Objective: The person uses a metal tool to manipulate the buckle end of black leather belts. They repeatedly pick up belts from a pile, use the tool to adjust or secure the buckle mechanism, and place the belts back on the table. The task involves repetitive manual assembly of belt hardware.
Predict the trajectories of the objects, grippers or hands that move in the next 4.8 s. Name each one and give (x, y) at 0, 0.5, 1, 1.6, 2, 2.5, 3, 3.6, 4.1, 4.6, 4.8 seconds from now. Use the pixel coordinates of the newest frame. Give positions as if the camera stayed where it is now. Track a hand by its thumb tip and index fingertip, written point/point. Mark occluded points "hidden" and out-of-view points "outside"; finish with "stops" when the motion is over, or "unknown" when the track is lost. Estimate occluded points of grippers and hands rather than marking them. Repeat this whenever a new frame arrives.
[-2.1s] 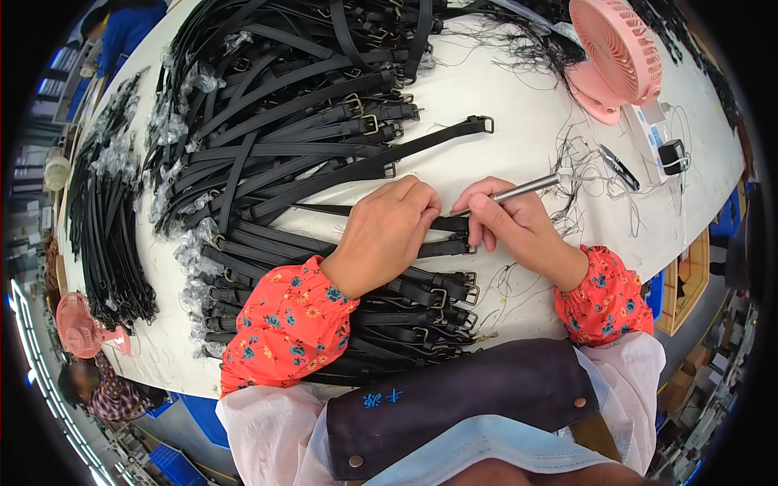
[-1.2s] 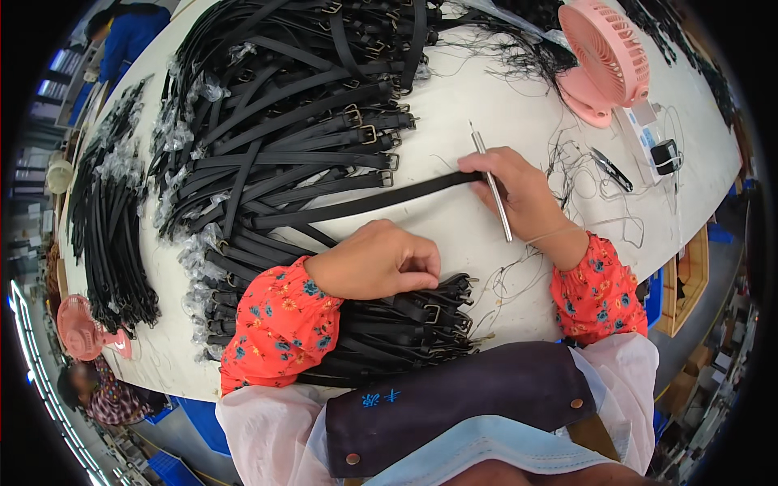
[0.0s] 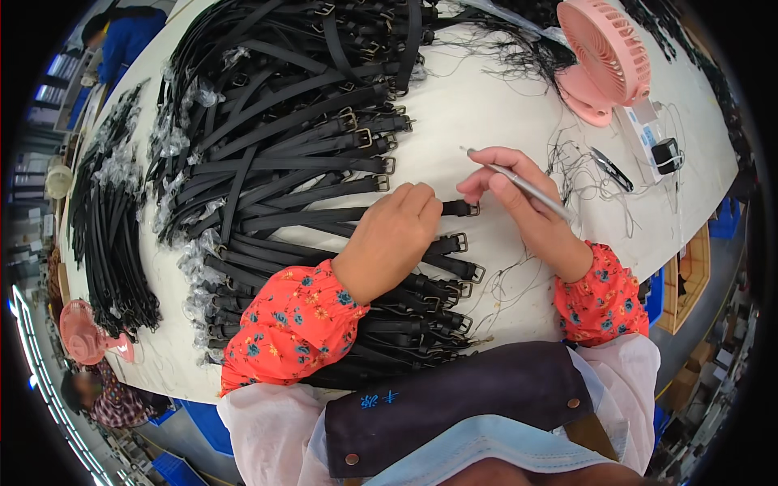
silver pen-shaped metal tool: (520, 183) (506, 186) (504, 188) (509, 183) (506, 185) (506, 185) (507, 185) (519, 180) (518, 177) (505, 186) (504, 187)
left hand: (427, 219)/(430, 213) (430, 211)/(429, 205) (429, 211)/(427, 205) (431, 204)/(433, 197) (432, 201)/(430, 197) (432, 201)/(431, 197) (429, 200)/(430, 196) (422, 219)/(420, 213) (437, 212)/(444, 204) (436, 211)/(438, 207) (435, 209)/(437, 207)
right hand: (494, 178)/(471, 167) (479, 188)/(463, 209) (475, 190)/(460, 210) (480, 185)/(461, 200) (477, 187)/(460, 200) (476, 187)/(457, 200) (476, 185)/(459, 199) (492, 177)/(469, 182) (489, 176)/(473, 198) (477, 190)/(466, 213) (476, 192)/(465, 214)

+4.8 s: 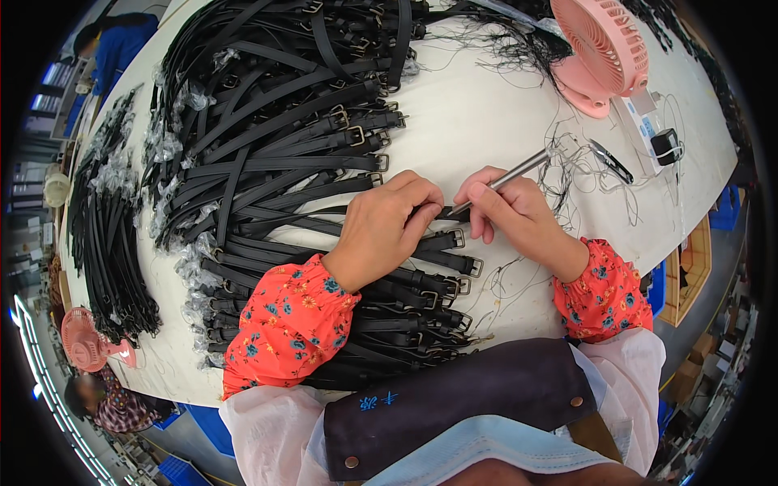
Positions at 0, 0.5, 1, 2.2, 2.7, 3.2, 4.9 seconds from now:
silver pen-shaped metal tool: (501, 182) (500, 183) (503, 179) (500, 206) (492, 228) (518, 226) (497, 194)
black leather belt with buckle: (326, 211) (326, 212) (325, 212) (302, 256) hidden hidden hidden
black leather belt with buckle: hidden hidden hidden hidden (269, 192) (326, 219) (319, 216)
left hand: (431, 206)/(433, 204) (431, 208)/(431, 204) (427, 214)/(427, 210) (428, 298)/(427, 297) (344, 196)/(344, 191) (445, 224)/(443, 206) (425, 220)/(419, 213)
right hand: (472, 188)/(462, 210) (470, 188)/(464, 216) (474, 184)/(463, 207) (469, 203)/(450, 197) (464, 226)/(450, 225) (489, 217)/(476, 209) (469, 195)/(455, 217)

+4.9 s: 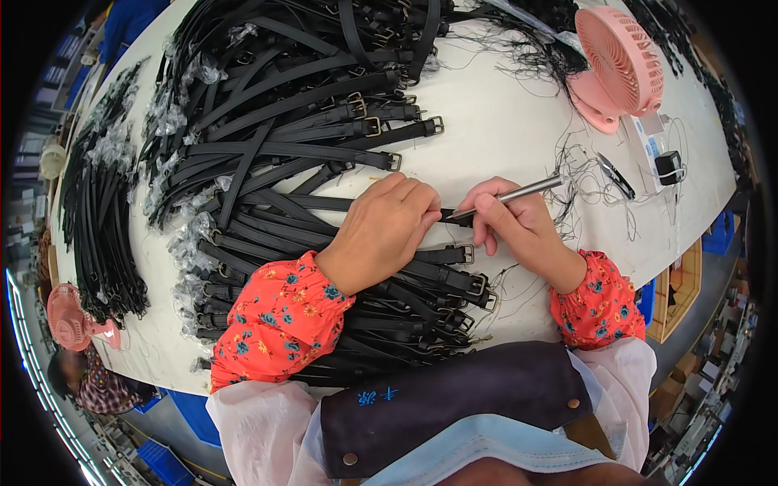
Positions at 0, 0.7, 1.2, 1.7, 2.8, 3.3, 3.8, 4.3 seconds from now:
silver pen-shaped metal tool: (508, 197) (517, 192) (512, 195) hidden (525, 188) (538, 180) (509, 197) (508, 197)

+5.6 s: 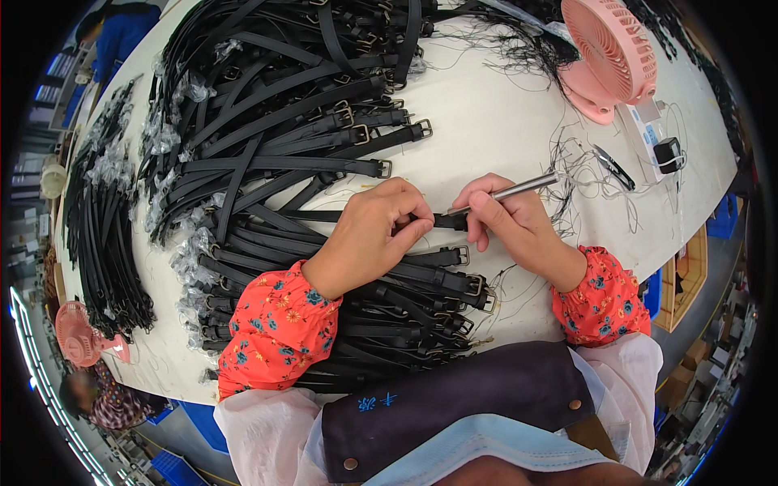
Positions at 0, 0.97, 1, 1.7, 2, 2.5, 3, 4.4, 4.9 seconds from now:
silver pen-shaped metal tool: (503, 194) (516, 187) (516, 187) (487, 212) (482, 214) (480, 219) (488, 207) (513, 184) (506, 188)
black leather belt with buckle: (292, 163) (292, 163) (292, 163) (304, 201) (296, 198) (300, 223) (311, 222) stops
left hand: (427, 225)/(425, 222) (386, 219)/(391, 194) (376, 201)/(380, 171) (425, 227)/(436, 200) (400, 208)/(395, 190) (413, 228)/(410, 204) (422, 220)/(419, 212) (426, 209)/(424, 203) unknown
right hand: (475, 193)/(457, 214) (490, 183)/(468, 193) (491, 182)/(468, 192) (459, 222)/(454, 195) (454, 223)/(452, 200) (455, 223)/(453, 204) (463, 209)/(458, 184) (491, 179)/(475, 219) (482, 185)/(465, 218)

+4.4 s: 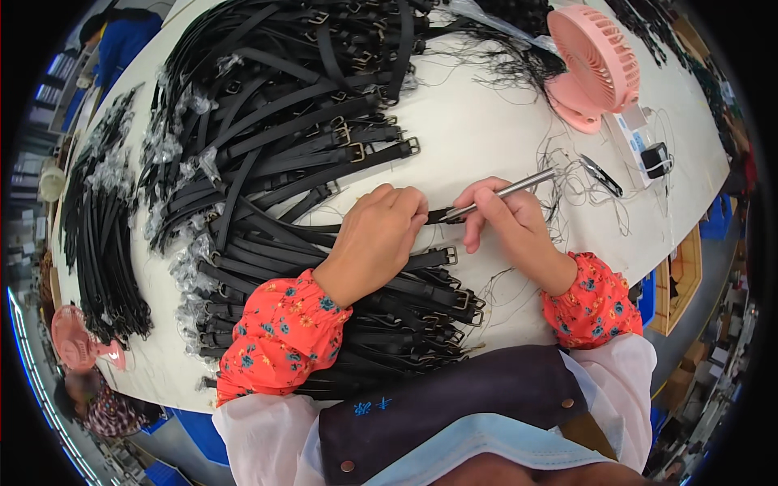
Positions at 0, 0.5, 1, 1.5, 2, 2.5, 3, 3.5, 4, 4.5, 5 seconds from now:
black leather belt with buckle: (314, 231) (312, 232) (313, 232) (313, 230) (312, 230) (312, 230) (312, 228) (311, 225) (317, 214) stops
right hand: (480, 189)/(465, 228) (472, 196)/(456, 228) (473, 195)/(453, 219) (473, 196)/(453, 217) (471, 198)/(450, 211) (471, 198)/(449, 211) (484, 188)/(457, 196) (484, 188)/(458, 187) (489, 190)/(461, 193) (471, 201)/(451, 224) (467, 204)/(446, 221)

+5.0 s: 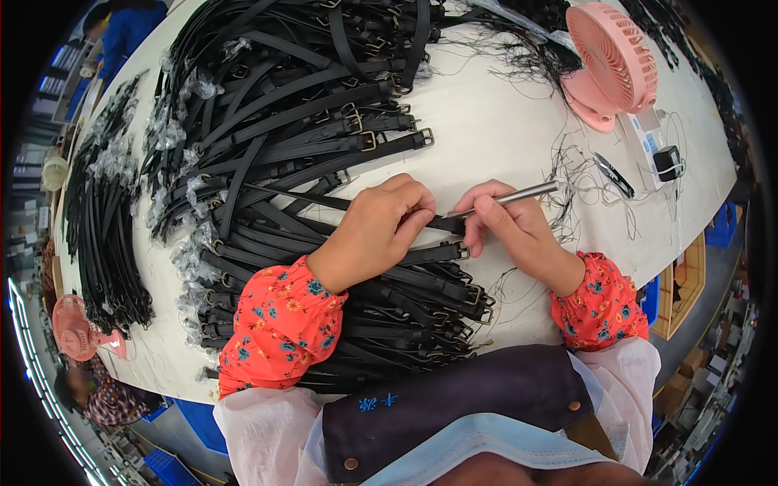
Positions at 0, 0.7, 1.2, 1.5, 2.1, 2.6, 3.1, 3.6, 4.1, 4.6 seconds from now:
silver pen-shaped metal tool: (504, 199) (503, 201) (500, 201) (500, 202) (510, 198) (478, 264) (470, 285) (566, 212) (532, 175) (517, 181)
black leather belt with buckle: (326, 200) (327, 201) (327, 200) (327, 201) (318, 207) (328, 262) (282, 219) hidden hidden hidden
black leather belt with buckle: (298, 207) (298, 207) (298, 207) (298, 207) (298, 207) (298, 207) (260, 216) (316, 235) (328, 238) (330, 236)
left hand: (427, 215)/(427, 212) (427, 215)/(435, 207) (425, 219)/(429, 213) (424, 219)/(428, 213) (419, 219)/(421, 212) (332, 223)/(324, 195) (382, 212)/(379, 199) (424, 213)/(431, 199) (439, 233)/(442, 220) (431, 213)/(429, 209)
right hand: (480, 198)/(458, 215) (481, 198)/(458, 217) (477, 201)/(454, 222) (477, 200)/(454, 221) (484, 197)/(460, 210) (451, 277)/(432, 265) (451, 291)/(432, 285) (550, 213)/(527, 180) (521, 165)/(483, 164) (499, 173)/(473, 197)

